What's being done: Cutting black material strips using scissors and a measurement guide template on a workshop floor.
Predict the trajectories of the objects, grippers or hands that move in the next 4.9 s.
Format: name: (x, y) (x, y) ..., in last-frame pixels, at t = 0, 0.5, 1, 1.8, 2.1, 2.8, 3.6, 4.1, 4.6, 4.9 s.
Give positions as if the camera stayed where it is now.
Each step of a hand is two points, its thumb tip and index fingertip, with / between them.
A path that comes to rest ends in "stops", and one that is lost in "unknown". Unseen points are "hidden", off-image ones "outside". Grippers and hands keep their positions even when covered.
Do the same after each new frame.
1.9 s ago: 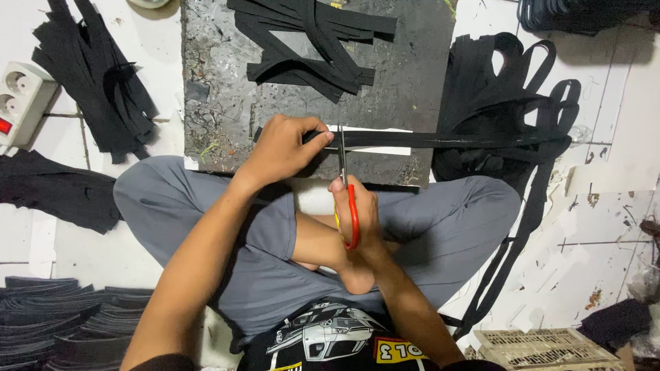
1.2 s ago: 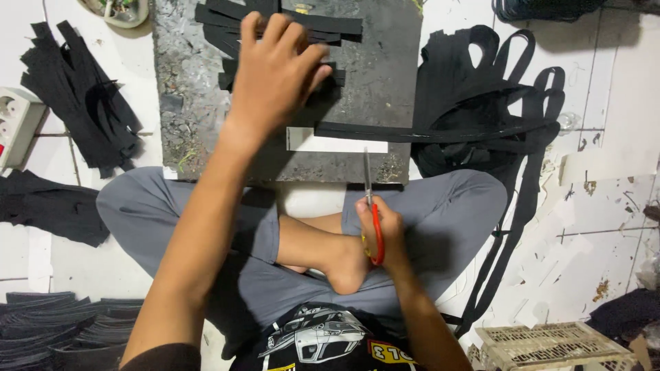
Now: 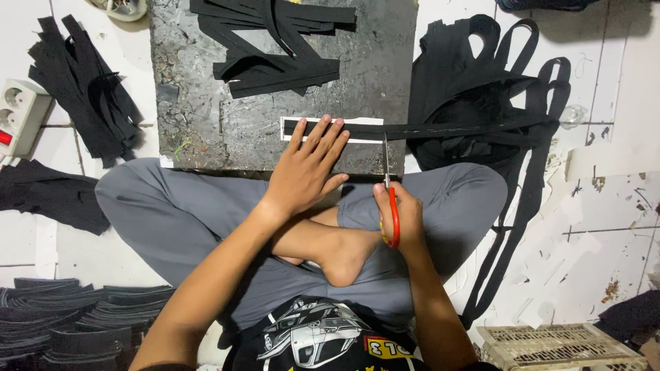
scissors with red and yellow handles: (390, 194) (390, 192) (390, 191) (350, 197) (315, 192) (305, 178) (302, 178) (304, 179) (343, 199) (383, 202)
long black strip: (420, 131) (420, 129) (418, 129) (404, 132) (370, 127) (351, 130) (356, 129) (402, 128) stops
short cut black strip: hidden hidden hidden hidden hidden hidden hidden (232, 131) (219, 50) hidden
left hand: (348, 179)/(345, 131) (347, 179)/(344, 131) (346, 179)/(342, 131) (321, 134)/(315, 105) (290, 124)/(285, 126) (285, 134)/(283, 133) (287, 135)/(284, 135) (286, 134)/(285, 133) (274, 45)/(267, 40) (351, 124)/(352, 80)
right hand: (377, 186)/(376, 202) (377, 184)/(377, 199) (376, 184)/(375, 199) (335, 194)/(340, 197) (299, 190)/(300, 193) (293, 171)/(289, 181) (293, 170)/(288, 184) (295, 172)/(293, 184) (334, 196)/(330, 205) (377, 195)/(368, 203)

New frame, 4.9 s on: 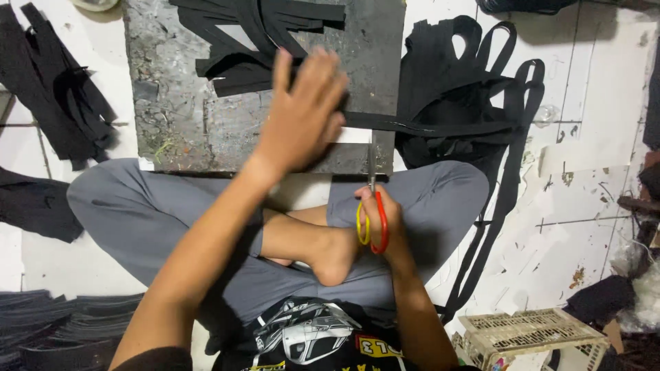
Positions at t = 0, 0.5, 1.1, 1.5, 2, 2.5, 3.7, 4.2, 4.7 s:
scissors with red and yellow handles: (372, 198) (377, 185) (381, 184) (379, 185) (378, 184) (374, 184) (307, 180) (320, 190) (370, 192)
long black strip: (423, 128) (406, 128) (398, 129) (396, 128) (397, 128) (396, 127) (365, 121) (402, 118) (402, 118)
short cut black strip: hidden hidden hidden hidden hidden hidden hidden (211, 115) (260, 41)
left hand: (341, 121)/(342, 77) (336, 172)/(336, 127) (343, 177)/(339, 129) (345, 180)/(340, 130) (345, 178)/(342, 130) (344, 178)/(342, 129) (290, 134)/(284, 133) (259, 87)/(252, 89) (331, 80)/(328, 36)
right hand: (366, 192)/(357, 199) (369, 179)/(361, 189) (373, 177)/(364, 186) (370, 177)/(361, 187) (366, 176)/(366, 194) (363, 176)/(365, 198) (297, 174)/(304, 191) (308, 186)/(309, 193) (359, 187)/(357, 196)

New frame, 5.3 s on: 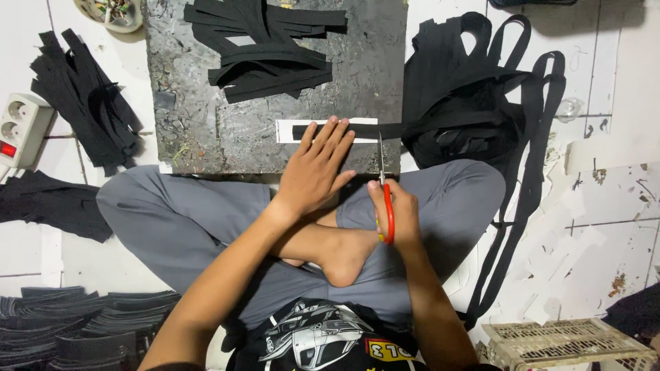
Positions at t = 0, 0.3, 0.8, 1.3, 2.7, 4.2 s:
scissors with red and yellow handles: (385, 190) (386, 189) (388, 188) (387, 188) (312, 183) (389, 194)
long black strip: (404, 130) (402, 127) (398, 130) (395, 132) (361, 132) (381, 129)
short cut black strip: hidden hidden hidden hidden (242, 133) (276, 66)
right hand: (371, 183)/(374, 201) (373, 182)/(374, 198) (374, 182)/(376, 199) (374, 181)/(377, 201) (297, 178)/(301, 187) (380, 186)/(372, 198)

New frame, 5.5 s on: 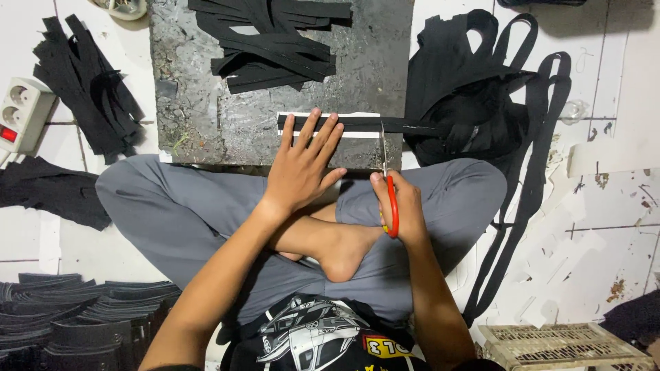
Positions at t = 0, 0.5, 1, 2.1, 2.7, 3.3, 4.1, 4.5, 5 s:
scissors with red and yellow handles: (387, 181) (386, 180) (386, 180) (324, 178) (321, 179) (369, 193) (345, 40) (373, 56) (373, 56)
long black strip: (366, 125) (366, 123) (365, 121) (358, 132) (472, 100) (472, 100) (472, 100) (472, 100) (480, 103)
short cut black strip: hidden hidden hidden hidden (256, 127) (250, 54) hidden hidden hidden
left hand: (346, 171)/(339, 124) (345, 171)/(338, 124) (343, 169)/(337, 122) (307, 132)/(299, 134) (306, 130)/(301, 131) (294, 34)/(288, 22) (268, 77)/(270, 51) (279, 73)/(283, 48) (379, 154)/(390, 137)
right hand: (374, 174)/(375, 191) (374, 173)/(375, 191) (373, 171)/(374, 187) (313, 170)/(314, 185) (312, 171)/(312, 182) (354, 189)/(360, 189) (343, 68)/(354, 47) (384, 107)/(391, 94) (473, 106)/(482, 98)

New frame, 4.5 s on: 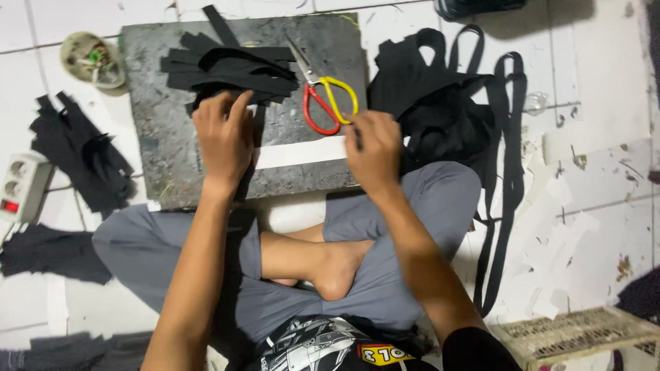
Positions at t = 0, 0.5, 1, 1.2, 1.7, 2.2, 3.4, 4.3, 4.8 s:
long black strip: (438, 108) (437, 112) (371, 192) (355, 194) (338, 189) (299, 173) (292, 179) (292, 183) (316, 175)
left hand: (250, 114)/(248, 94) (348, 172)/(354, 155) (356, 184)/(361, 168) (340, 185)/(352, 175) (290, 209)/(289, 213) (161, 167)/(153, 162) (333, 191)/(333, 187) (238, 204)/(236, 210) (345, 191)/(332, 193)
right hand: (347, 130)/(351, 117) (432, 116)/(437, 107) (366, 185)/(376, 174) (356, 184)/(358, 169) (396, 172)/(388, 150) (449, 172)/(445, 145) (345, 221)/(346, 177) (399, 143)/(389, 145) (309, 214)/(308, 215)

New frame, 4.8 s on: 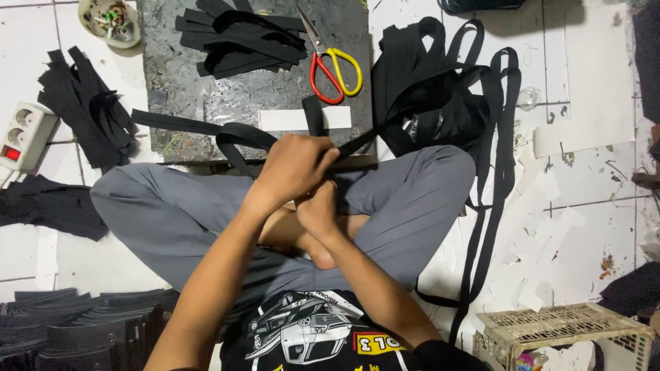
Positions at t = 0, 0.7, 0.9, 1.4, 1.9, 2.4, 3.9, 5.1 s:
long black strip: (309, 139) (257, 137) (252, 134) (258, 141) (249, 125) (285, 134) (286, 127) (271, 131)
left hand: (336, 155)/(324, 158) (178, 124)/(191, 132) (166, 123)/(190, 133) (183, 113)/(189, 131) (319, 167)/(322, 141) (207, 110)/(194, 101) (188, 124)/(182, 129) (137, 126)/(151, 152)
right hand: (301, 181)/(300, 182) (333, 164)/(333, 144) (318, 172)/(321, 144) (308, 178)/(309, 173) (335, 172)/(341, 173) (395, 139)/(403, 149) (414, 143)/(418, 161) (402, 151)/(404, 147)

